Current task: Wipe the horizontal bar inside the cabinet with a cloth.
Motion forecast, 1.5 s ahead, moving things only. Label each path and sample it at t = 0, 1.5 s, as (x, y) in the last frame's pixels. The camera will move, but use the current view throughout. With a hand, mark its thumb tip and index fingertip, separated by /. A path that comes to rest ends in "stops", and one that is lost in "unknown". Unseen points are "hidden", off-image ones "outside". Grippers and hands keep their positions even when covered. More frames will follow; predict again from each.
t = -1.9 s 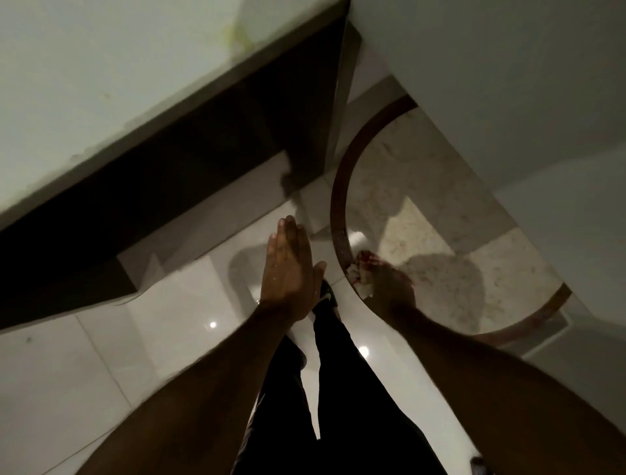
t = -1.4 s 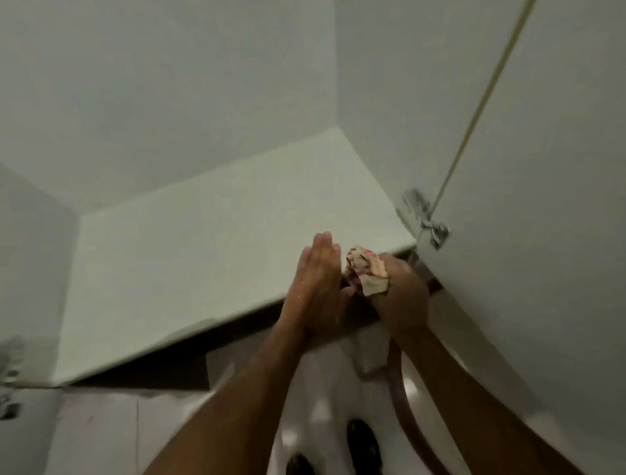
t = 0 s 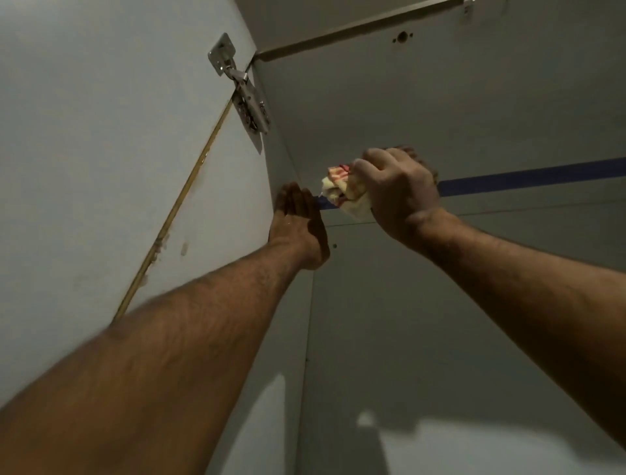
red and white checked cloth: (360, 186) (501, 182)
left hand: (316, 234)/(302, 188) (344, 226)/(334, 182)
right hand: (357, 190)/(359, 163) (489, 203)/(459, 173)

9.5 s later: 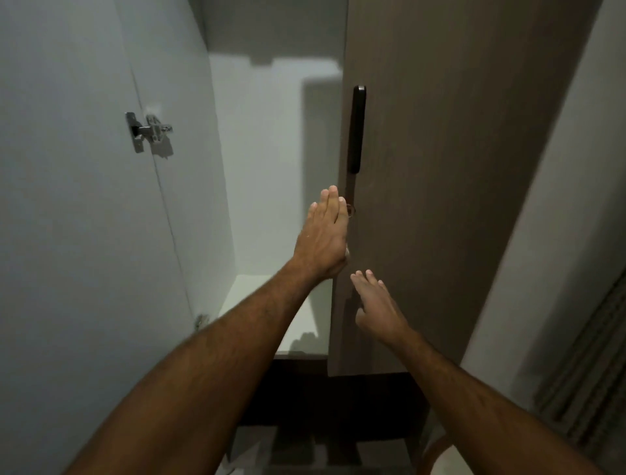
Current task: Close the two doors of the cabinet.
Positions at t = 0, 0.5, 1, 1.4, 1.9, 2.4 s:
brown cabinet door with white inner face: (83, 235) (83, 235) (83, 235) (76, 201) (236, 165) (238, 167)
left hand: (338, 238)/(341, 196) (134, 329)/(60, 305) outside (85, 433)/(74, 380) (286, 286)/(285, 236) (321, 249)/(293, 209)
right hand: (370, 308)/(356, 269) (236, 265)/(179, 223) outside (73, 289)/(27, 297) (351, 237)/(338, 215) (335, 240)/(345, 203)

